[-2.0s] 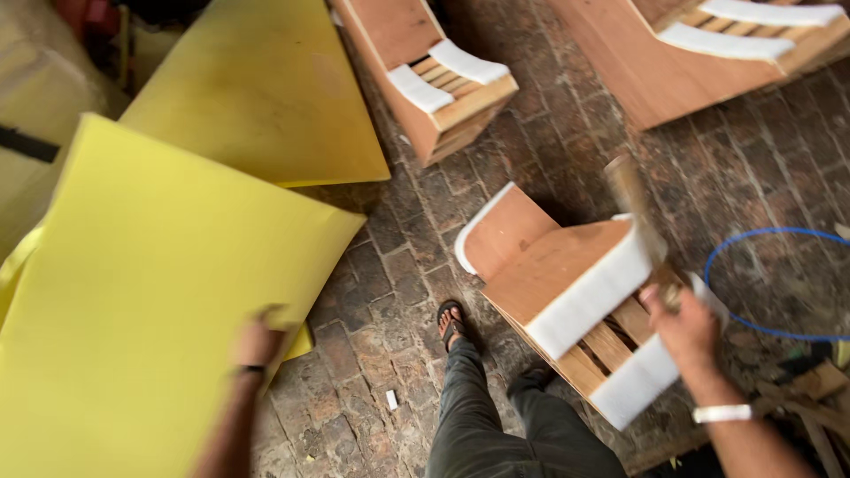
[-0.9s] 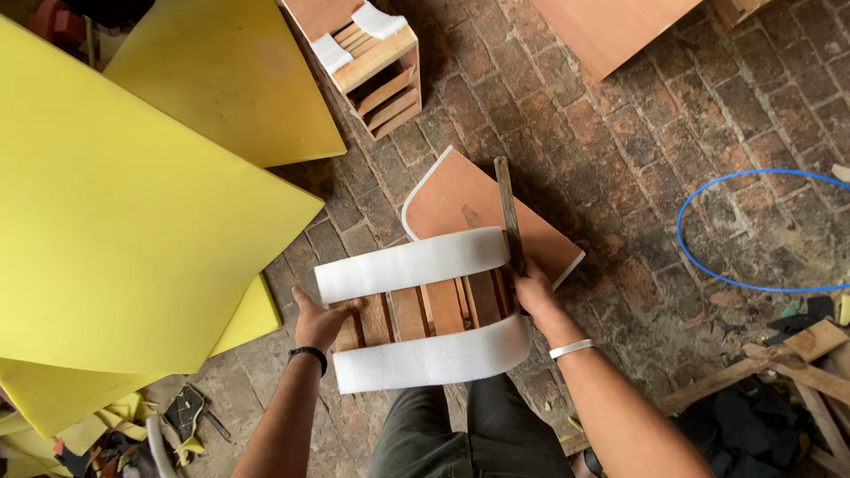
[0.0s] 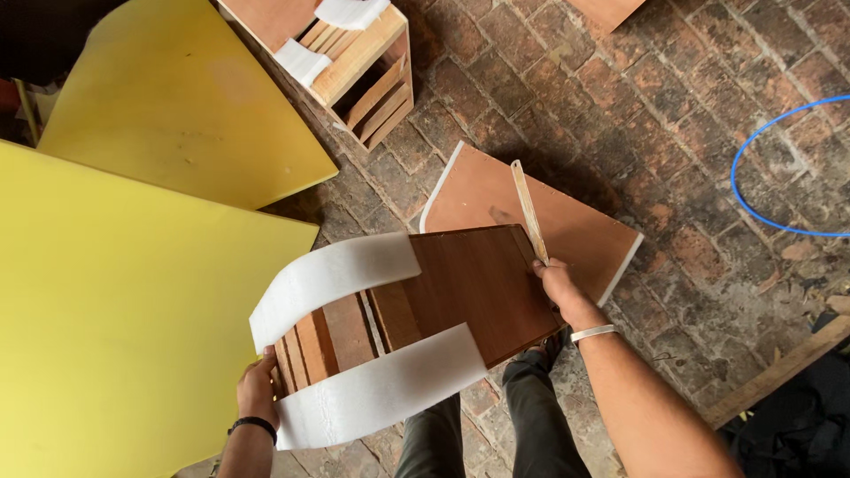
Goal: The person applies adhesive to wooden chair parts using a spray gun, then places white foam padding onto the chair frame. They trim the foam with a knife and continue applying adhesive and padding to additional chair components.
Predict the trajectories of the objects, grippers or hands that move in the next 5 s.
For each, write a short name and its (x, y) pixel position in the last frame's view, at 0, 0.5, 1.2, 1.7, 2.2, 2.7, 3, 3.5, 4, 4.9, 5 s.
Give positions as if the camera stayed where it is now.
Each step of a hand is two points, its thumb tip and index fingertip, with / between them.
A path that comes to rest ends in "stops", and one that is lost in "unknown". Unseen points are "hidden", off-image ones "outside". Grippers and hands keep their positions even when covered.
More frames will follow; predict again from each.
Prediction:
wooden chair arm frame with white padding: (432, 305) (506, 289) (557, 240) stops
long knife blade: (530, 215) (688, 206) (624, 207) (495, 205) (488, 194) (493, 192) (492, 202) (495, 250) (493, 275) (493, 297) (494, 298)
left hand: (266, 346)/(277, 355) (348, 282)/(361, 285) (450, 229)/(436, 207) (483, 226)/(483, 196) (480, 239)/(486, 199) (478, 239)/(487, 199) (479, 239)/(488, 199) (475, 244)/(483, 206) (488, 272)/(472, 232) stops
right hand: (533, 263)/(526, 268) (666, 256)/(653, 260) (596, 275)/(596, 272) (494, 275)/(507, 245) (489, 265)/(498, 238) (488, 262)/(499, 236) (486, 276)/(500, 251) (489, 325)/(500, 303) (491, 352)/(502, 328) (489, 370)/(500, 346) (490, 373)/(503, 348)

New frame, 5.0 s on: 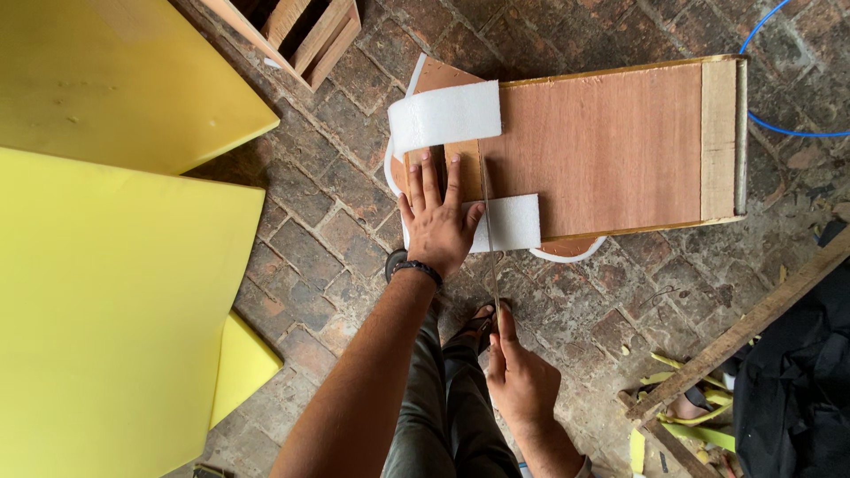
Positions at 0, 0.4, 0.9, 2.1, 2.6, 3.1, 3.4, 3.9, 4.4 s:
long knife blade: (490, 242) (495, 272) (547, 344) (432, 129) (424, 118) (434, 160) (440, 115) (518, 98) (476, 85)
square white foam offcut: hidden (514, 226) (514, 226) (259, 264) (343, 310) stops
left hand: (483, 206)/(455, 158) (482, 206)/(455, 159) (477, 215)/(446, 172) (478, 230)/(455, 190) unknown
right hand: (494, 337)/(509, 304) (490, 344)/(504, 311) (523, 407)/(536, 398) (408, 249)/(402, 233) (487, 149)/(477, 101) (505, 139)/(496, 115) (504, 135)/(498, 109) (496, 193)/(507, 169) (482, 180)/(489, 136)

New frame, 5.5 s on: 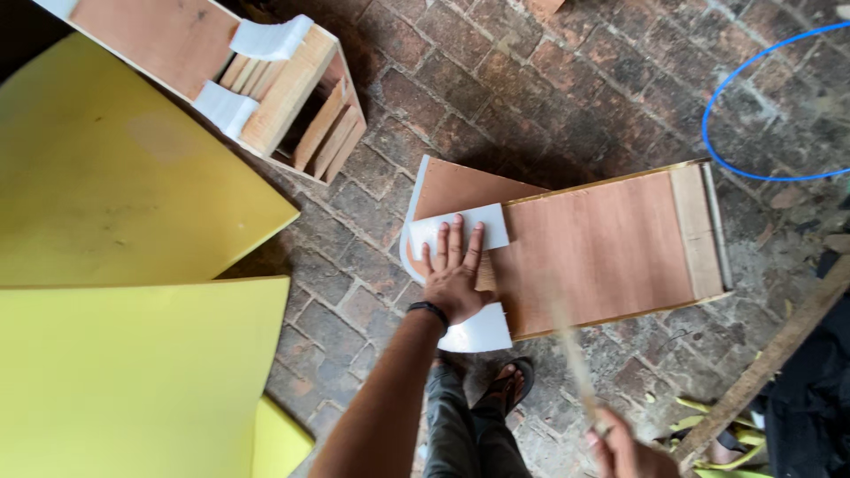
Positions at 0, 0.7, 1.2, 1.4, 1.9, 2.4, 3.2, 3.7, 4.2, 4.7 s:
long knife blade: (571, 352) (461, 161) (545, 180) (541, 199) (583, 210) (624, 206) (680, 248) (566, 319) (707, 221) (722, 180)
narrow white foam offcut: (495, 226) (493, 186) (500, 249) (521, 267) (572, 278) (436, 304) (272, 379) stops
left hand: (495, 300)/(478, 226) (493, 304)/(477, 222) (473, 263)/(471, 248) (504, 278)/(502, 277) (590, 285)/(576, 269) (444, 310)/(432, 309) (489, 321)/(434, 291) (495, 318)/(442, 288) (497, 319)/(444, 288) (500, 320)/(435, 282)
right hand: (578, 428)/(584, 392) (510, 197)/(514, 187) (525, 250)/(519, 256) (538, 266)/(536, 267) (584, 287)/(576, 293) (622, 273)/(621, 276) (639, 311)/(634, 297) (572, 369)/(562, 351) (713, 271)/(719, 260) (715, 232)/(726, 229)

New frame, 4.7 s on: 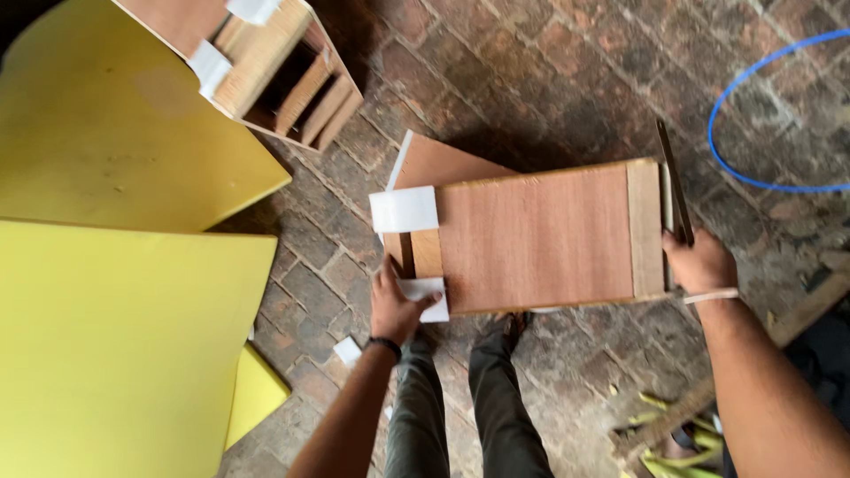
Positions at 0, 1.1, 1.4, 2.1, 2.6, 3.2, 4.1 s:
wooden chair arm frame with white padding: (525, 242) (591, 214) (568, 253) (398, 287) (458, 248) (413, 254) (553, 273)
long knife blade: (675, 186) (687, 116) (541, 331) (402, 209) (289, 300) (674, 421) outside
left hand: (435, 301)/(380, 259) (409, 264)/(412, 262) (396, 311)/(387, 283) (329, 362)/(328, 349) (473, 399)/(455, 360) (424, 378)/(394, 311) (737, 280)/(733, 223)
right hand: (660, 238)/(674, 236) (644, 259)/(732, 217) (530, 330)/(544, 311) (480, 257)/(497, 254) (449, 275)/(420, 234) (623, 388)/(603, 369) outside

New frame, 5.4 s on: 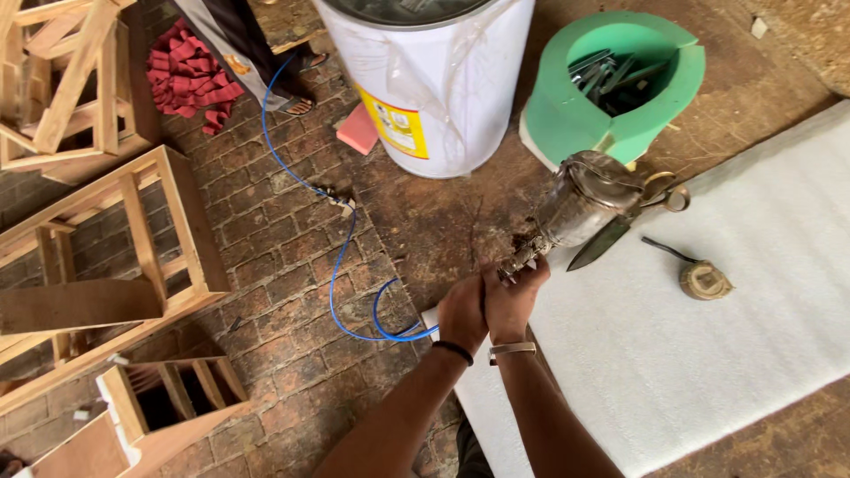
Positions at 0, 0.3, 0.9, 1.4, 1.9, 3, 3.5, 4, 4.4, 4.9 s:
metal adhesive spray gun: (568, 215) (419, 267) outside hidden outside outside outside outside outside outside
blue air hose: (392, 335) (348, 401) outside outside outside outside outside outside outside outside
left hand: (493, 289)/(489, 288) (448, 385)/(427, 327) outside outside outside outside outside outside outside outside
right hand: (485, 260)/(538, 250) (424, 305)/(446, 269) outside outside outside outside outside outside outside outside

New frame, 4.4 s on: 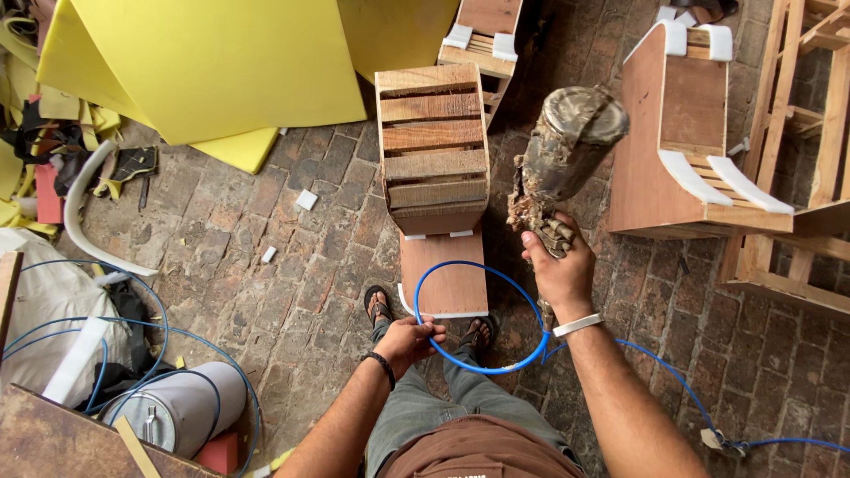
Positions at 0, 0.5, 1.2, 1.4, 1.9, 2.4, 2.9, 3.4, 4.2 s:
metal adhesive spray gun: (560, 166) (556, 204) (548, 224) (538, 228) (480, 228) (471, 224) (480, 218) (477, 211) (479, 156)
blue air hose: (481, 370) (484, 395) (482, 407) (478, 414) (443, 413) (445, 411) (446, 406) (444, 402) (447, 369)
left hand: (429, 326)/(433, 322) (428, 340)/(433, 335) (428, 350)/(432, 344) (424, 352)/(429, 346) (391, 357)/(395, 351) (395, 354)/(400, 347) (398, 351)/(403, 345) (398, 349)/(404, 343) (390, 318)/(397, 315)
right hand: (529, 236)/(542, 217) (524, 267)/(536, 251) (525, 286)/(540, 268) (515, 286)/(524, 272) (461, 292)/(467, 283) (459, 290)/(469, 273) (461, 290)/(469, 275) (461, 282)/(471, 267) (458, 231)/(465, 225)

